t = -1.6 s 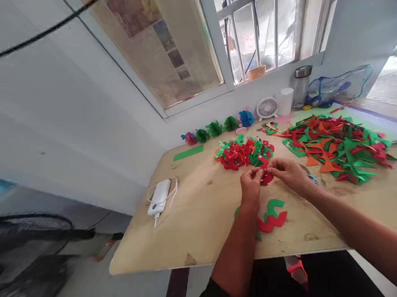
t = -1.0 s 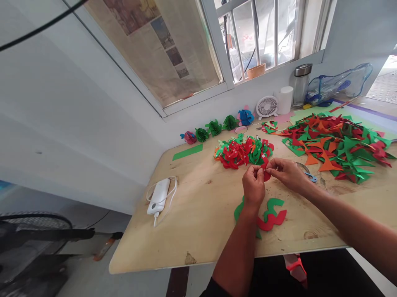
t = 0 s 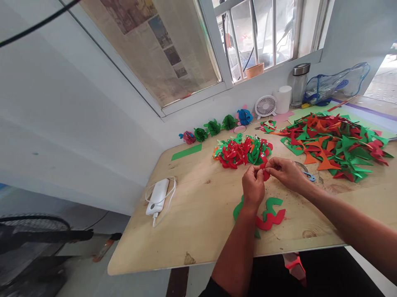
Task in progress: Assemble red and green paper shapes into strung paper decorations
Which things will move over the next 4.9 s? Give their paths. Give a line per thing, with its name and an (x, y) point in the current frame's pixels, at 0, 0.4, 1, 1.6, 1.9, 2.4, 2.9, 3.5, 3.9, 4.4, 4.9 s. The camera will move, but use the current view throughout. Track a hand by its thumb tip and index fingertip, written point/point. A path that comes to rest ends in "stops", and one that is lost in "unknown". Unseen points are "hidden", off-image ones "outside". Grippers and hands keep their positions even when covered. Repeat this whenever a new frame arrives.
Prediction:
red wavy paper strip with tape dots: (265, 172) (265, 172) (265, 171) (265, 171) (265, 169) (259, 169) (250, 171) (249, 170) (252, 171) (257, 170) (258, 171)
left hand: (262, 170)/(264, 172) (262, 171)/(266, 173) (263, 170)/(265, 173) (264, 168)/(265, 170) (264, 169)/(265, 170) (260, 166)/(257, 167) (249, 166)/(252, 170) (248, 166)/(251, 174) (250, 166)/(252, 177) (255, 166)/(256, 174) (255, 165)/(257, 174)

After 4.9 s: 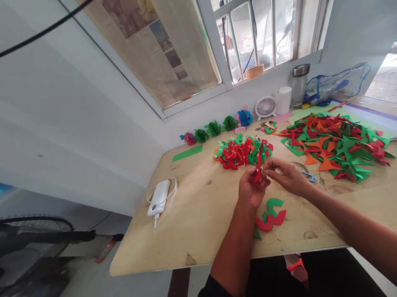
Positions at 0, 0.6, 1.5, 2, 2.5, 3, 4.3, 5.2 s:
red wavy paper strip with tape dots: (258, 172) (256, 169) (263, 165) (262, 160) (259, 158) stops
left hand: (255, 166)/(257, 175) (254, 163)/(255, 164) (266, 169)/(265, 169) (264, 167)/(261, 168) (265, 167)/(262, 169) (265, 167)/(263, 170) stops
right hand: (263, 172)/(265, 175) (261, 172)/(264, 176) (268, 163)/(269, 167) (264, 164)/(267, 168) stops

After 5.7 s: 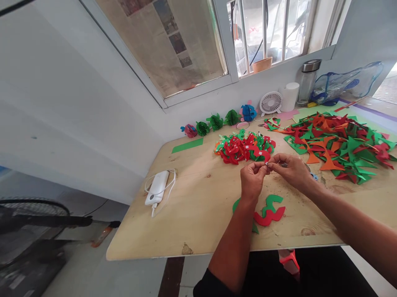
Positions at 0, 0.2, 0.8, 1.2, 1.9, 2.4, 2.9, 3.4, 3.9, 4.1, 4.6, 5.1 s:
red wavy paper strip with tape dots: (262, 153) (262, 154) (258, 155) (260, 156) (265, 159) (262, 164) (262, 167) (271, 155) (268, 147) (268, 147) hidden hidden
left hand: (269, 165)/(269, 167) (268, 164)/(269, 167) (266, 165)/(267, 166) (267, 164)/(267, 166) (269, 168)/(270, 170) (262, 161)/(262, 165) (252, 159)/(254, 163) (249, 159)/(249, 159) (246, 160)/(245, 158) (244, 161)/(243, 158) (247, 162)/(245, 159) (249, 162)/(248, 159)
right hand: (268, 164)/(268, 167) (269, 164)/(268, 167) (269, 162)/(268, 168) (271, 157)/(270, 162) (270, 159)/(269, 166) (267, 165)/(266, 172) (265, 167)/(266, 176) (272, 157)/(274, 165) (267, 142)/(267, 149) (269, 146)/(269, 151) (300, 161)/(296, 161) (294, 162)/(291, 163)

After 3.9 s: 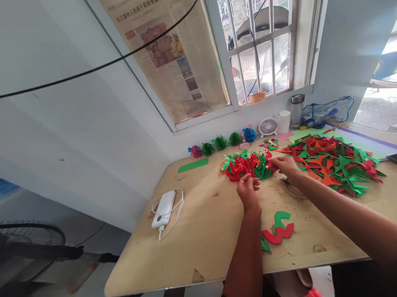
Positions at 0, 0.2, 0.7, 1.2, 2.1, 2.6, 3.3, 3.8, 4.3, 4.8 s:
green wavy paper strip: (278, 220) (278, 220) (278, 220) (278, 220) (278, 220) (278, 220) (282, 214) (271, 206) (264, 197) (261, 195)
red wavy paper strip: (279, 233) (279, 233) (279, 233) (279, 233) (279, 233) (279, 233) (279, 233) (279, 211) (273, 206) (265, 189)
left hand: (252, 177)/(251, 176) (250, 178)/(249, 175) (253, 178)/(251, 176) (255, 179)/(254, 176) (252, 178)/(251, 175) (242, 175)/(241, 172) (284, 217)/(288, 214) (269, 198)/(268, 198) (260, 191)/(257, 192) (253, 191)/(252, 186)
right hand: (268, 160)/(270, 166) (270, 164)/(271, 168) (300, 176)/(297, 177) (295, 177)/(293, 179) (294, 175)/(294, 179) (277, 181)/(277, 182) (278, 180)/(273, 178) (277, 179)/(273, 177) (275, 191)/(265, 181) (274, 190)/(265, 184)

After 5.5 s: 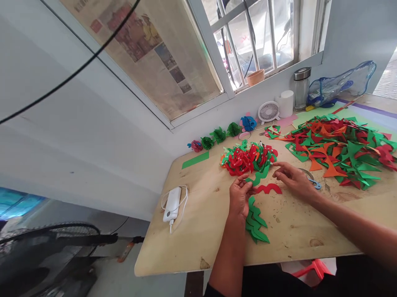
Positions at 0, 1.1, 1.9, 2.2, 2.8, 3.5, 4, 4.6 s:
left hand: (253, 183)/(248, 176) (267, 172)/(264, 171) (260, 173)/(259, 173) (265, 177)/(262, 168) (262, 179)/(260, 168) (265, 178)/(266, 173) stops
right hand: (275, 173)/(271, 166) (268, 170)/(266, 160) (267, 174)/(265, 170) (267, 175)/(265, 166) (267, 180)/(260, 171) (268, 173)/(266, 162) (268, 173)/(267, 174) (268, 174)/(267, 175)

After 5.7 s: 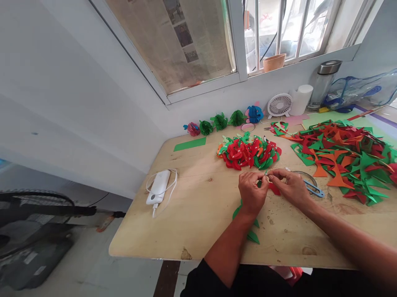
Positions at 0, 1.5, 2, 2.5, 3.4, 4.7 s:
left hand: (264, 178)/(268, 180) (269, 178)/(269, 178) (271, 179)/(271, 178) (270, 178)/(270, 178) (267, 174)/(268, 172) (268, 176)/(268, 175)
right hand: (270, 176)/(267, 177) (294, 165)/(290, 165) (289, 168)/(288, 170) (290, 167)/(290, 169) (267, 176)/(270, 178) (270, 175)/(270, 177)

